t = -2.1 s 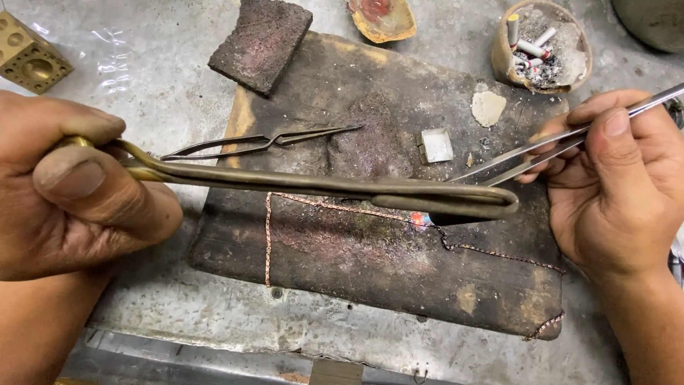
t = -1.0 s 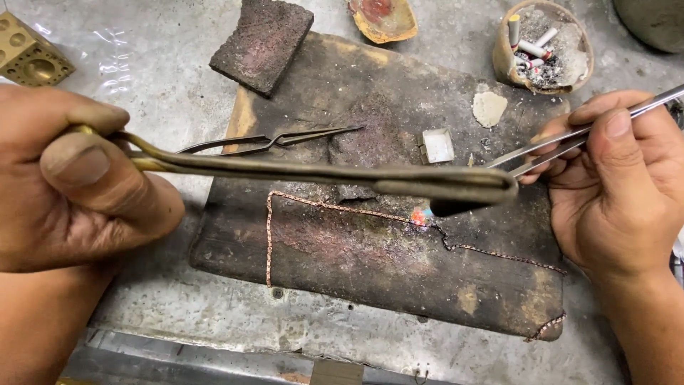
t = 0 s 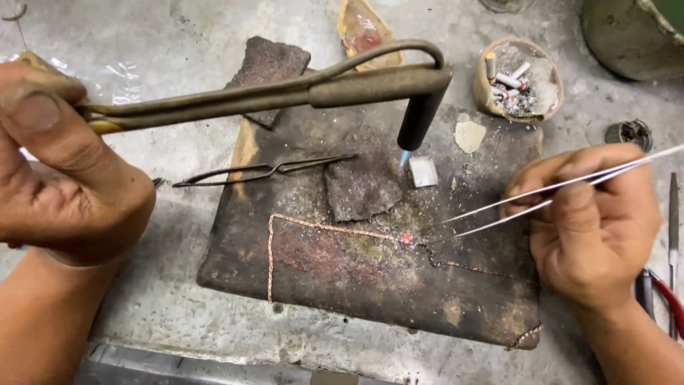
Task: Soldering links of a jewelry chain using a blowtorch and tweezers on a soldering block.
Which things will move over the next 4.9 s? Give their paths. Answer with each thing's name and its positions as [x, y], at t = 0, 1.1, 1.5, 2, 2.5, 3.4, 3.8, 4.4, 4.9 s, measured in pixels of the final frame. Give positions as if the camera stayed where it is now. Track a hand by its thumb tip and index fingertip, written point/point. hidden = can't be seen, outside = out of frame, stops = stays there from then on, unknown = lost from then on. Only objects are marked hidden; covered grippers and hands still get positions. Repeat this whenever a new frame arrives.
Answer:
brass blowtorch: [262, 97] [273, 110] [272, 110] [272, 110] [271, 110] [272, 116] [296, 209] [295, 216] [294, 201]
long silver tweezers: [550, 194] [535, 193] [534, 194] [532, 194] [531, 194] [531, 197] [536, 194] [535, 196] [541, 191]
left hand: [30, 98]/[76, 113] [48, 103]/[88, 115] [47, 101]/[87, 119] [51, 101]/[86, 117] [50, 101]/[90, 115] [46, 106]/[85, 124] [143, 178]/[137, 170] [138, 185]/[135, 168] [120, 174]/[113, 148]
right hand: [573, 185]/[574, 175] [544, 183]/[546, 177] [543, 183]/[544, 180] [540, 185]/[539, 180] [543, 182]/[544, 178] [551, 187]/[548, 179] [545, 184]/[544, 180] [547, 186]/[545, 182] [560, 185]/[554, 174]

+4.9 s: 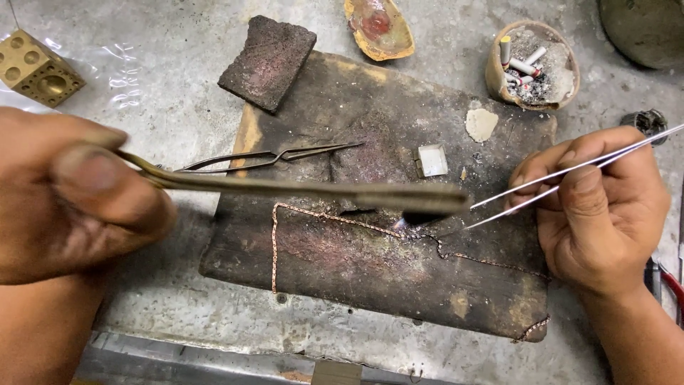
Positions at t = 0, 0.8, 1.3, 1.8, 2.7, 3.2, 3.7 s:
brass blowtorch: [299, 189] [222, 143] [236, 145] [239, 148] [240, 147] [208, 119] [209, 117]
long silver tweezers: [558, 181] [510, 143] [501, 147] stops
left hand: [119, 158]/[111, 131] outside outside outside outside outside outside
right hand: [580, 174]/[572, 163] [531, 138]/[541, 126] [519, 145]/[531, 129] [519, 145]/[530, 130] [524, 141]/[532, 128] [518, 144]/[528, 127] [518, 141]/[529, 126]

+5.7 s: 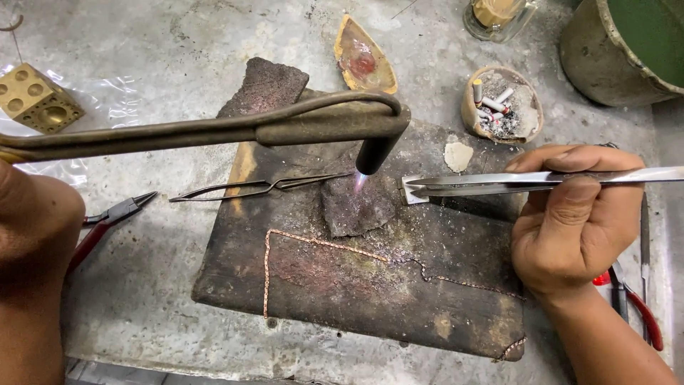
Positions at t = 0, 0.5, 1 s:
right hand: [583, 173]/[568, 166] [586, 176]/[571, 166] [598, 167]/[580, 155]

